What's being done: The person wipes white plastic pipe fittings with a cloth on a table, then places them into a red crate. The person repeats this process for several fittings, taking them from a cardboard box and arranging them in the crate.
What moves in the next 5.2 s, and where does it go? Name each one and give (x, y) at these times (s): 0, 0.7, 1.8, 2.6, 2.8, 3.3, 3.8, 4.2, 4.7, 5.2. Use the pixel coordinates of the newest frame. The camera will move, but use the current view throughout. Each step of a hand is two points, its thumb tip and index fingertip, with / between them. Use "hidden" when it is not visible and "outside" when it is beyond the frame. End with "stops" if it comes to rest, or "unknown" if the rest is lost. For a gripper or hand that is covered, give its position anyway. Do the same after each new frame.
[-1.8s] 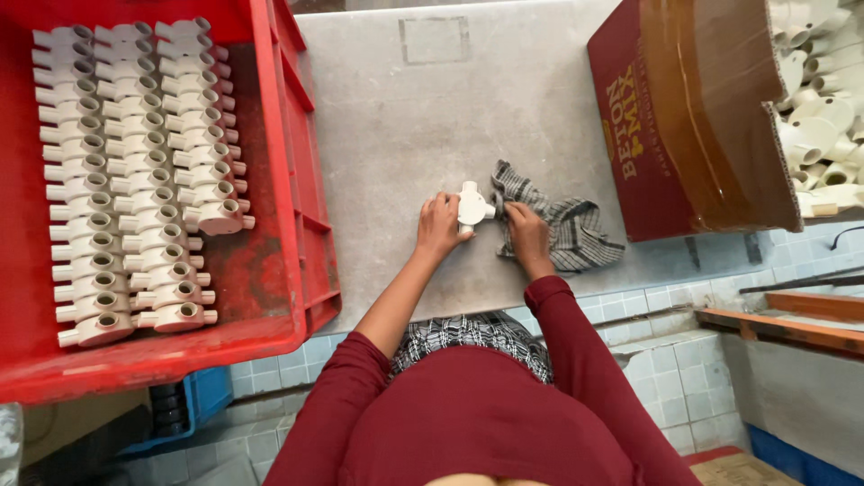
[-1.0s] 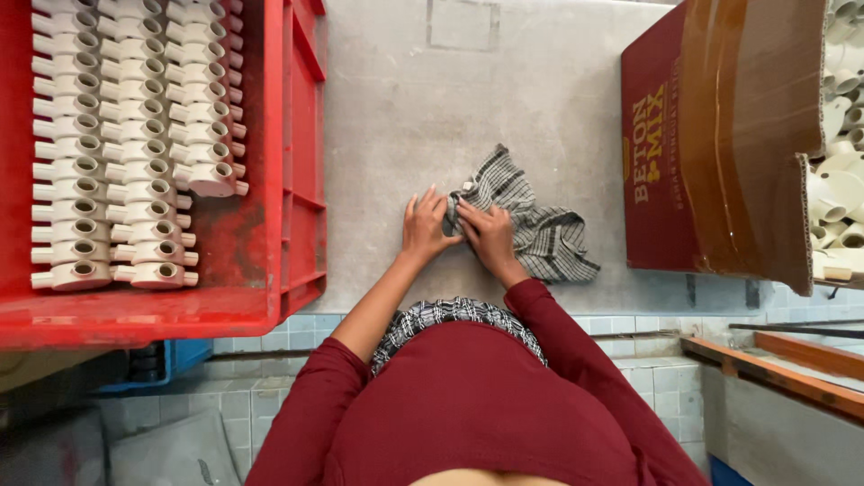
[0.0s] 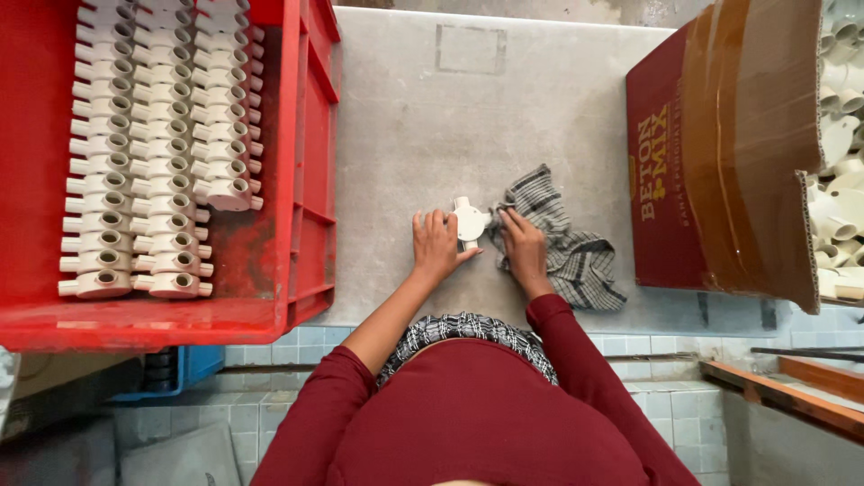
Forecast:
grey checked cloth: (559, 246) (533, 263) (528, 239) (539, 237) (550, 241) (528, 234) (526, 243) (525, 248) (535, 250) (529, 243)
left hand: (477, 252)/(452, 221) (466, 285)/(471, 225) (463, 280)/(463, 226) (463, 278)/(459, 230) (465, 285)/(469, 232) (471, 286)/(470, 233) (458, 254)/(446, 197) (456, 251)/(447, 201) (459, 258)/(450, 201) (450, 263)/(460, 205)
right hand: (502, 229)/(499, 210) (469, 249)/(476, 230) (494, 231)/(486, 223) (505, 219)/(496, 206) (508, 214)/(498, 199) (476, 228)/(461, 211) (467, 241)/(452, 223) (453, 258)/(442, 240) (480, 219)/(479, 211) (467, 220)/(460, 208)

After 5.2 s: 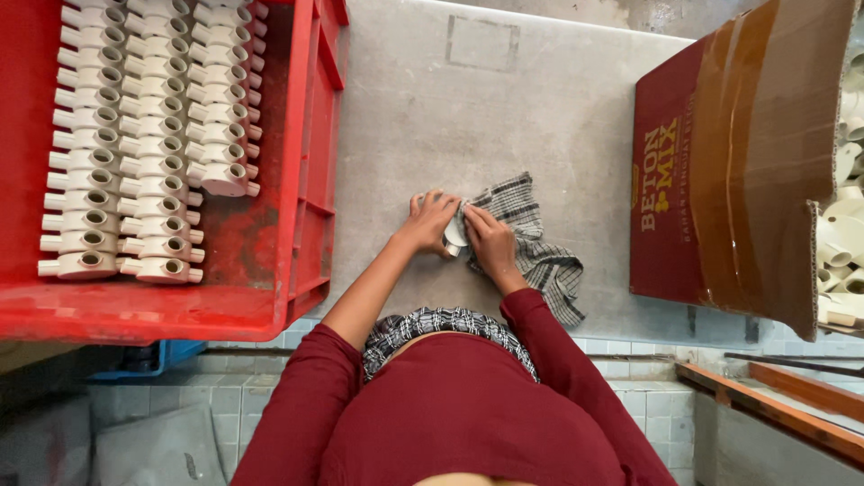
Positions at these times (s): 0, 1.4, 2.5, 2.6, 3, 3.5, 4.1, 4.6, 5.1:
white plastic three-way pipe fitting: (456, 229) (462, 225) (457, 222) (460, 223) (475, 224) (474, 219) (474, 215) (468, 229) (466, 227)
grey checked cloth: (529, 247) (538, 258) (527, 239) (529, 240) (557, 277) (563, 275) (560, 265) (545, 259) (527, 259)
left hand: (448, 261)/(461, 203) (445, 239)/(464, 207) (455, 253)/(449, 191) (456, 255)/(449, 190) (489, 246)/(467, 186) (484, 228)/(473, 195) (467, 207)/(460, 188) (477, 259)/(446, 219) (470, 256)/(447, 217)
right hand: (469, 220)/(462, 207) (505, 226)/(502, 217) (466, 210)/(455, 192) (476, 213)/(466, 196) (519, 240)/(511, 226) (518, 243)/(511, 231) (517, 230)/(525, 223) (486, 233)/(482, 219) (469, 248)/(455, 227)

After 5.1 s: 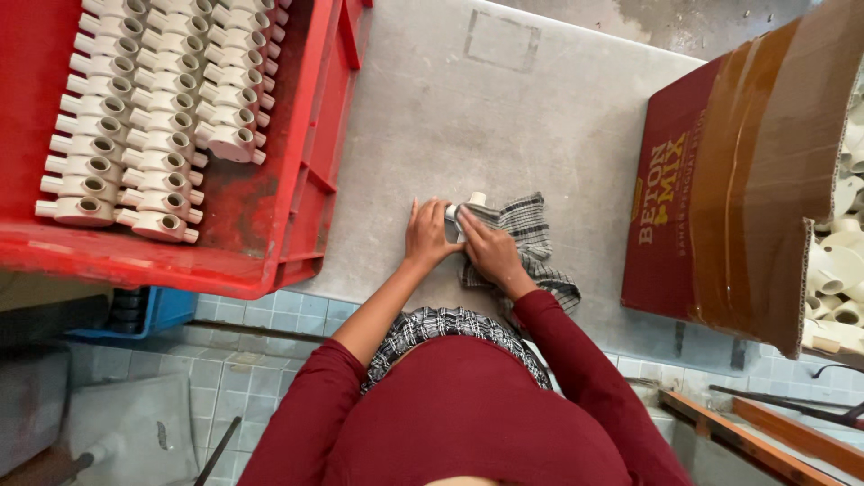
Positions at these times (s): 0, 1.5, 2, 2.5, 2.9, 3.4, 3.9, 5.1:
left hand: (468, 246)/(449, 205) (471, 245)/(462, 202) (468, 245)/(463, 199) stops
right hand: (468, 236)/(456, 213) (491, 230)/(491, 207) (473, 243)/(467, 217) (459, 230)/(469, 199) (467, 227)/(480, 199) (498, 223)/(496, 206) (458, 250)/(460, 220) (455, 230)/(461, 196)

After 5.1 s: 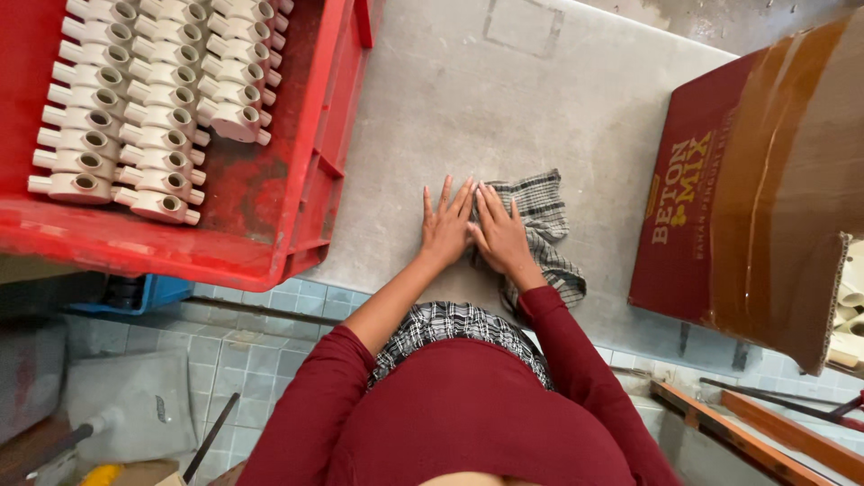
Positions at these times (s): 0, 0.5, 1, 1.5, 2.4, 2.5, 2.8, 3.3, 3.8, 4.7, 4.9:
grey checked cloth: (537, 239) (539, 262) (556, 248) (549, 269) (557, 260) (570, 275) (584, 268) (580, 246) (573, 244) (566, 241) (567, 235)
left hand: (477, 232)/(473, 188) (484, 239)/(475, 188) (479, 241)/(477, 189) (488, 239)/(477, 191) (485, 239)/(480, 188) (484, 241)/(481, 190) (479, 243)/(490, 193) (477, 244)/(489, 190) (479, 245)/(486, 181) (476, 246)/(481, 191) (481, 247)/(480, 189)
right hand: (466, 226)/(474, 191) (521, 229)/(520, 216) (498, 253)/(488, 234) (498, 237)/(510, 224) (518, 232)/(515, 208) (535, 239)/(533, 223) (542, 219)/(539, 201) (523, 197)/(519, 183) (482, 203)/(491, 191) (484, 218)/(481, 204) (494, 205)/(493, 205)

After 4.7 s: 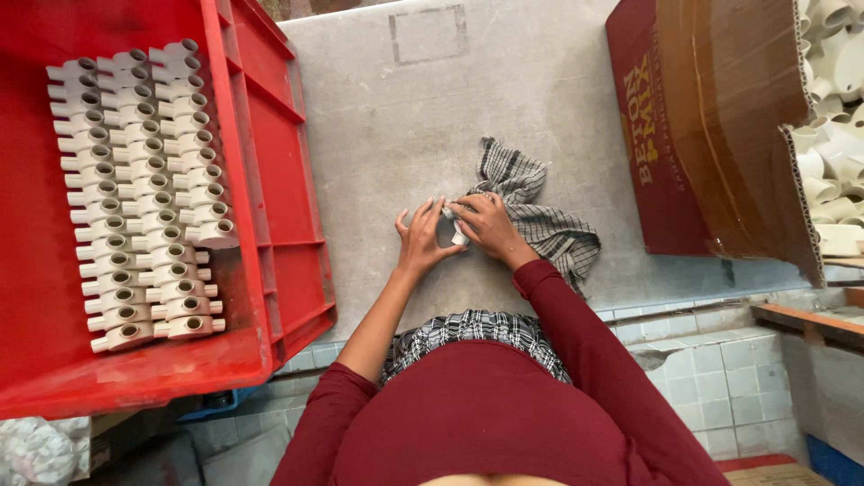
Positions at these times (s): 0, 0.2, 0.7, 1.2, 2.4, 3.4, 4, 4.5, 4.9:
white plastic three-way pipe fitting: (462, 227) (464, 222) (472, 222) (472, 221) (474, 221) (438, 200) (122, 253) (179, 260) (159, 271)
grey checked cloth: (536, 215) (535, 208) (535, 199) (552, 223) (561, 242) (506, 215) stops
left hand: (462, 250)/(443, 198) (465, 250)/(441, 198) (465, 250)/(446, 201) (468, 250)/(448, 204) (463, 250)/(449, 208) (436, 210)/(410, 197) (67, 319)/(78, 270) (52, 248)/(121, 246) outside/(82, 289)
right hand: (458, 221)/(450, 209) (462, 206)/(462, 205) (464, 199)/(472, 205) (494, 208)/(495, 219) (510, 257)/(498, 241) (451, 215)/(454, 188) (189, 249)/(163, 198) (177, 243)/(173, 206) (196, 220)/(214, 214)

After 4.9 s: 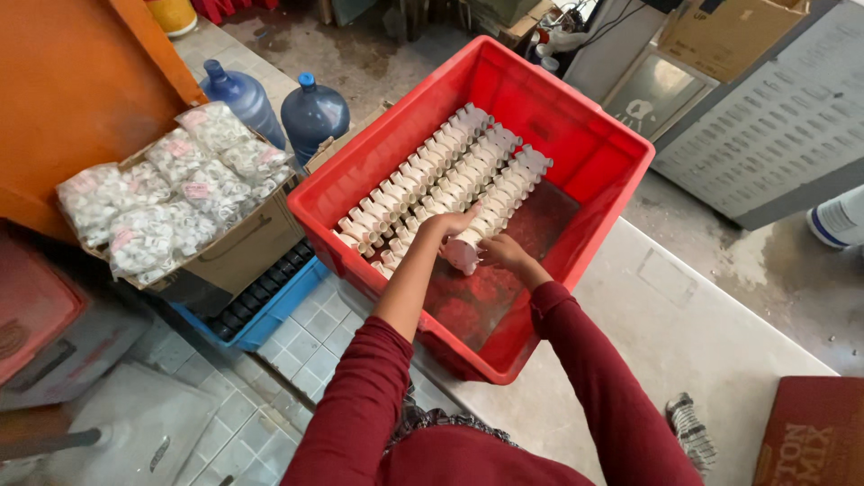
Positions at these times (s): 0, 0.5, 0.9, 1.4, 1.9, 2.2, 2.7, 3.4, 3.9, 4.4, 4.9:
white plastic three-way pipe fitting: (462, 252) (460, 259) (458, 257) (453, 261) (455, 264) (459, 263) (480, 259) hidden hidden hidden hidden
left hand: (486, 198)/(461, 231) (485, 201)/(464, 231) (481, 196)/(461, 223) (476, 207)/(456, 229) (486, 219)/(448, 228) (501, 227)/(456, 234) (527, 227)/(504, 216) outside outside outside outside
right hand: (477, 242)/(478, 246) (470, 241)/(479, 255) (467, 232)/(476, 246) (461, 242)/(478, 249) (467, 240)/(489, 249) (461, 249)/(484, 253) (483, 262)/(496, 256) (790, 471)/(778, 449) outside outside outside

